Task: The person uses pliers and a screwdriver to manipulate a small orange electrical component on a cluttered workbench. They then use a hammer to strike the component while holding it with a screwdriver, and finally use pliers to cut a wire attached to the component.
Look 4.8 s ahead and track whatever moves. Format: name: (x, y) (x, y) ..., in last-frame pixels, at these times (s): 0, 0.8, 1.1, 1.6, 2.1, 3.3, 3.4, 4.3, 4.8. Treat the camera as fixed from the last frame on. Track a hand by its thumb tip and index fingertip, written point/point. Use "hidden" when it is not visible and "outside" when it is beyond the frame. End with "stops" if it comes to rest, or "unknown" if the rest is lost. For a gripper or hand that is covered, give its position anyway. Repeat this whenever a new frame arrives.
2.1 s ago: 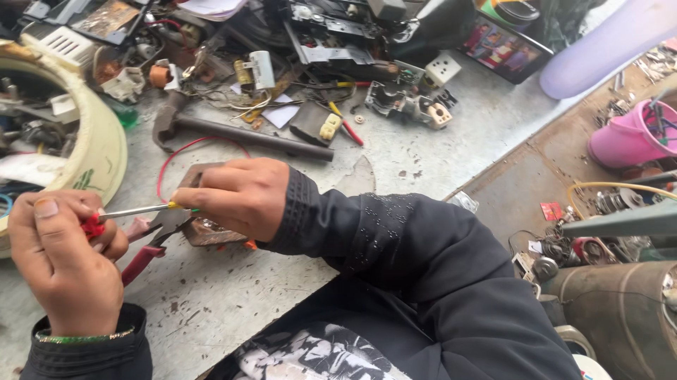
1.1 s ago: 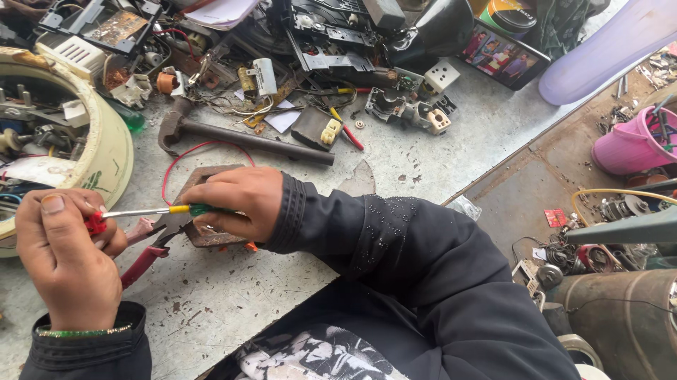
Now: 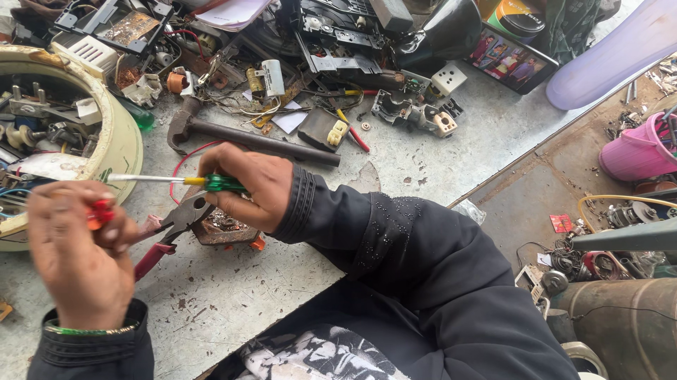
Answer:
green-handled screwdriver with yellow collar: (190, 180) (203, 193) (223, 188) (202, 205) (203, 207) (203, 200) (202, 198) (188, 197) (187, 191)
small orange and red electrical component: (98, 213) (183, 209) (201, 201) (187, 212) (192, 214) (179, 212) (167, 210) (61, 205) (55, 206)
left hand: (74, 195)/(93, 204) (194, 214)/(197, 190) (196, 202)/(214, 191) (203, 216)/(199, 196) (210, 218)/(204, 199) (195, 212)/(196, 196) (181, 208)/(185, 194) (88, 187)/(83, 190) (78, 183)/(74, 188)
right hand: (215, 202)/(204, 174) (216, 209)/(209, 190) (229, 203)/(220, 186) (224, 211)/(206, 196) (224, 216)/(208, 197) (225, 208)/(208, 191) (225, 207)/(209, 191) (212, 216)/(193, 189) (209, 209)/(192, 184)

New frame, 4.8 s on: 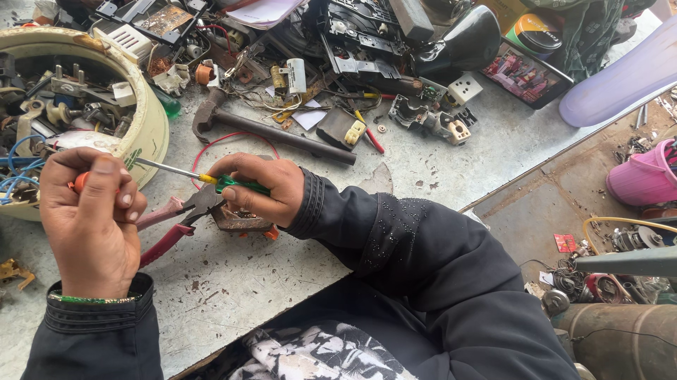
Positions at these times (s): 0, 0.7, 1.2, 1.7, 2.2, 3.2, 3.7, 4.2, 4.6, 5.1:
green-handled screwdriver with yellow collar: (206, 178) (206, 185) (204, 189) (204, 190) (204, 190) (223, 192) (238, 185) (237, 188) (209, 198) (202, 202)
small orange and red electrical component: (81, 183) (89, 181) (99, 194) (102, 193) (103, 193) (111, 184) (153, 183) (158, 184) (132, 200) (126, 201)
left hand: (104, 162)/(101, 167) (92, 158)/(95, 164) (81, 157)/(95, 184) (79, 156)/(96, 179) (77, 156)/(96, 180) (69, 156)/(104, 164) (105, 148)/(149, 168) (115, 150)/(155, 168) (99, 167)/(123, 182) (82, 165)/(116, 191)
right hand: (226, 197)/(212, 172) (231, 200)/(212, 180) (230, 203)/(211, 185) (229, 204)/(211, 185) (229, 204)/(209, 185) (249, 200)/(230, 187) (257, 195)/(242, 181) (255, 195)/(239, 182) (237, 212)/(213, 194) (222, 221)/(198, 194)

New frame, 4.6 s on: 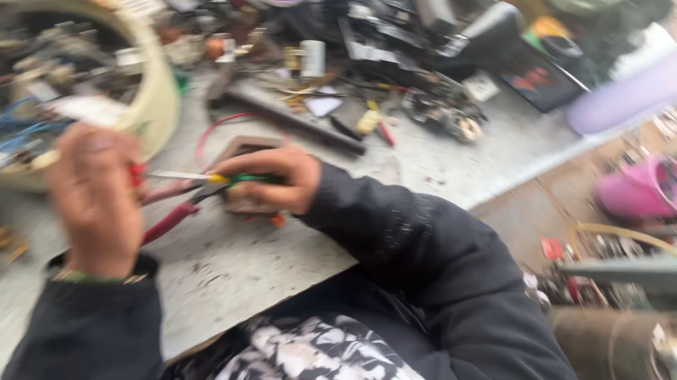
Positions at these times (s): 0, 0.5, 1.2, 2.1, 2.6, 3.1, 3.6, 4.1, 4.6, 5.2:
green-handled screwdriver with yellow collar: (214, 178) (207, 182) (209, 178) (244, 164) (244, 167) (242, 167) (224, 179) (216, 183) (224, 173) (246, 173)
small orange and red electrical component: (134, 174) (128, 175) (122, 173) (160, 157) (163, 159) (171, 165) (151, 174) (132, 185) (154, 174) (165, 167)
left hand: (101, 137)/(125, 154) (83, 133)/(118, 163) (80, 131)/(113, 152) (119, 119)/(155, 141) (126, 119)/(161, 143) (134, 121)/(162, 145) (114, 134)/(138, 155) (95, 139)/(125, 174) (118, 142)/(145, 151) (123, 126)/(156, 155)
right hand: (242, 195)/(218, 175) (226, 203)/(204, 173) (228, 196)/(208, 173) (260, 179)/(245, 162) (261, 179)/(244, 163) (263, 182)/(238, 158) (248, 190)/(222, 170) (234, 193)/(209, 173) (247, 193)/(215, 167) (266, 183)/(238, 165)

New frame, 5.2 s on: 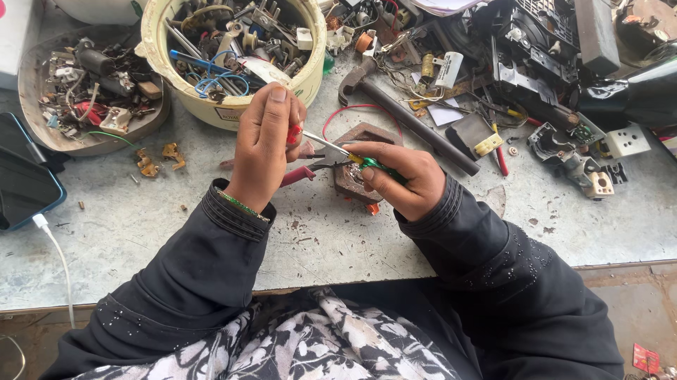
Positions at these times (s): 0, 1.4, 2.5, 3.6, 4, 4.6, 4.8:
green-handled screwdriver with yellow collar: (354, 158) (350, 154) (312, 165) (324, 161) stops
small orange and red electrical component: (294, 133) (294, 135) (257, 134) (264, 138) stops
left hand: (277, 90)/(291, 121) (279, 97)/(293, 119) (247, 90)/(254, 125) (251, 92)/(259, 128) (255, 92)/(261, 126) stops
right hand: (370, 173)/(350, 149) (363, 173)/(345, 140) (327, 186)/(316, 160) stops

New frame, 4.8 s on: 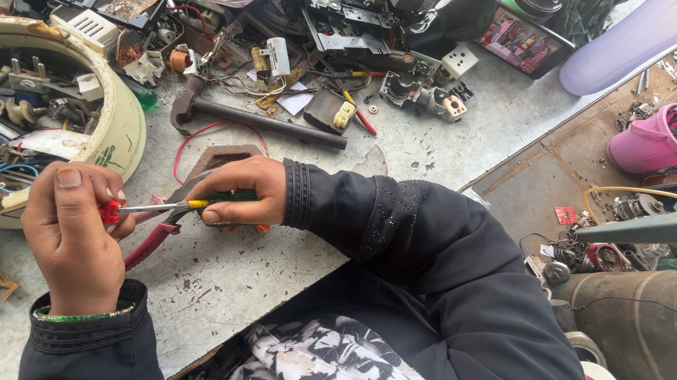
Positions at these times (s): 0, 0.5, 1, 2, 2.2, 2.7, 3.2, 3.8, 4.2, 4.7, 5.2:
green-handled screwdriver with yellow collar: (197, 204) (197, 205) (196, 206) (195, 206) (196, 206) (196, 206) (196, 206) (196, 206) (197, 206) (214, 199) (219, 197)
small orange and red electrical component: (109, 212) (109, 214) (108, 215) (108, 214) (108, 214) (109, 214) (109, 215) (110, 215) (112, 214) (148, 192) (148, 189)
left hand: (67, 168)/(105, 197) (69, 169)/(103, 196) (67, 169)/(104, 202) (69, 167)/(103, 196) (70, 168)/(104, 197) (70, 168)/(106, 202) (70, 171)/(107, 203) (72, 170)/(108, 202) (72, 169)/(109, 200) (108, 159)/(138, 172) (99, 151)/(143, 174)
right hand: (211, 220)/(190, 203) (210, 222)/(190, 203) (210, 222)/(189, 204) (208, 223)/(189, 205) (209, 224)/(190, 205) (209, 224)/(189, 205) (210, 224)/(189, 205) (209, 224)/(190, 205) (210, 224)/(190, 204) (237, 205)/(214, 193) (244, 192)/(222, 196)

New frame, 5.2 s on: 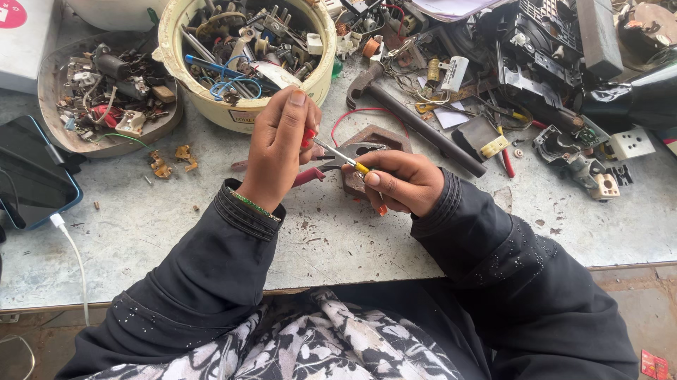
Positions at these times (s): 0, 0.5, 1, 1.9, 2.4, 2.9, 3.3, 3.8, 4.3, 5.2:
green-handled screwdriver with yellow collar: (361, 168) (360, 168) (363, 163) (366, 158) (396, 135) (420, 107) (418, 104) stops
small orange and red electrical component: (308, 137) (310, 138) (312, 138) (310, 142) (338, 141) (355, 143) (358, 133) (363, 139) (390, 188) (379, 173)
left hand: (295, 93)/(309, 124) (296, 99)/(309, 124) (299, 101)/(309, 127) (298, 105)/(309, 132) (360, 154)/(349, 129) (365, 162)/(374, 130) (362, 152)/(365, 117) (362, 158)/(364, 122) (382, 203)/(390, 176) (365, 184)/(369, 148)
right hand: (372, 174)/(348, 170) (370, 173)/(346, 171) (364, 181)/(354, 157) (374, 172)/(367, 152) (387, 151)/(392, 129) (421, 114)/(420, 92) (377, 148)/(372, 129) (388, 149)/(386, 120) (483, 77)/(480, 69) (411, 103)/(414, 90)

